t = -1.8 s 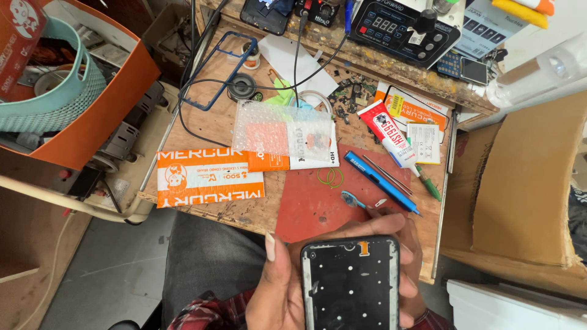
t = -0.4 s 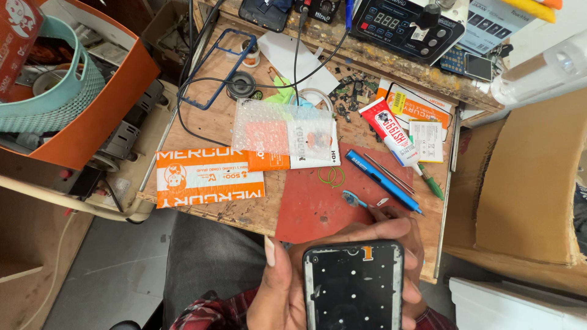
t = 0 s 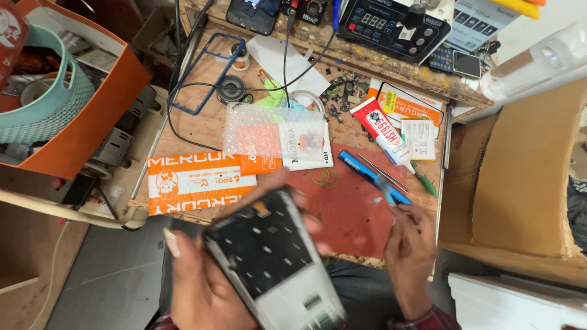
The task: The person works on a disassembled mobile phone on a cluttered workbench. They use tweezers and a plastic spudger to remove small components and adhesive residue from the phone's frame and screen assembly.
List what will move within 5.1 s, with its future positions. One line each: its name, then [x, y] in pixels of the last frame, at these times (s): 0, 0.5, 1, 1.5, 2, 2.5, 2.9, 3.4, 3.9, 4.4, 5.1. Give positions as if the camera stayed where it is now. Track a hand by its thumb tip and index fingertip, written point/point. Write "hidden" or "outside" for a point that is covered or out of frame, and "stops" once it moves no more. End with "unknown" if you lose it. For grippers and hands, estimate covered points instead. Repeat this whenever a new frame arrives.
disassembled phone frame: [273, 270] [290, 270] [305, 280] [317, 293] [323, 299] [321, 299] [323, 299] [324, 295] stops
small metal blade: [377, 200] [377, 200] [373, 208] [364, 231] [340, 260] [335, 260] [335, 259] [337, 256] stops
left hand: [164, 237]/[278, 188] [280, 230]/[304, 202] [310, 246]/[330, 215] [323, 267]/[343, 240] [332, 279]/[350, 266] [331, 278]/[346, 257] [336, 277]/[352, 259] [336, 275]/[352, 260] [332, 269]/[350, 253] [334, 269]/[349, 256] [333, 270]/[349, 259]
right hand: [394, 220]/[389, 207] [384, 211]/[378, 196] [377, 213]/[380, 208] [379, 233]/[380, 222] [347, 263]/[353, 255] [346, 268]/[350, 257] [359, 260]/[350, 252] [350, 254]/[346, 249] [361, 255]/[350, 245] [356, 254]/[346, 245] [354, 249]/[346, 246]

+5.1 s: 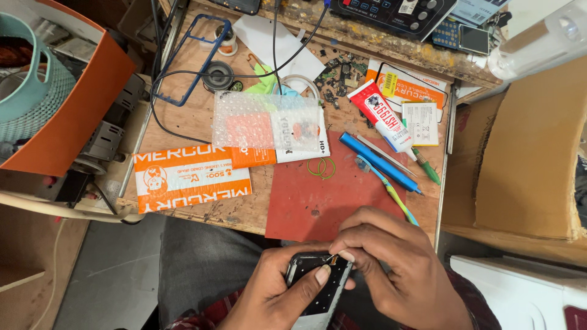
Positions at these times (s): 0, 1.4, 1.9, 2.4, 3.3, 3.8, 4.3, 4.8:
disassembled phone frame: [317, 293] [316, 290] [316, 290] [313, 286] [298, 264] [295, 266] [300, 269] [328, 254]
small metal blade: [330, 258] [333, 249] [331, 247] [378, 228] [357, 209] [357, 207] [370, 198] [376, 199]
left hand: [327, 271]/[344, 258] [327, 268]/[339, 248] [326, 263]/[339, 241] [322, 251]/[336, 232] [300, 215]/[317, 208] [295, 215]/[309, 200] [298, 240]/[306, 191] [330, 266]/[320, 203]
right hand: [349, 249]/[341, 246] [337, 247]/[343, 241] [337, 241]/[344, 242] [379, 232]/[384, 232] [361, 209]/[359, 201] [359, 208]/[361, 201] [379, 211]/[370, 203] [351, 274]/[342, 238]

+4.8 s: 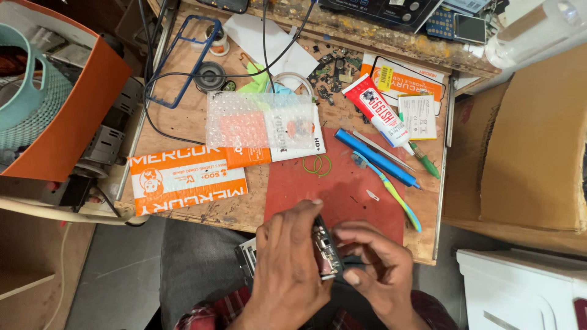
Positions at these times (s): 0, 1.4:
left hand: [328, 263]/[314, 201] [337, 269]/[327, 234]
right hand: [349, 271]/[340, 235] [351, 258]/[342, 239]

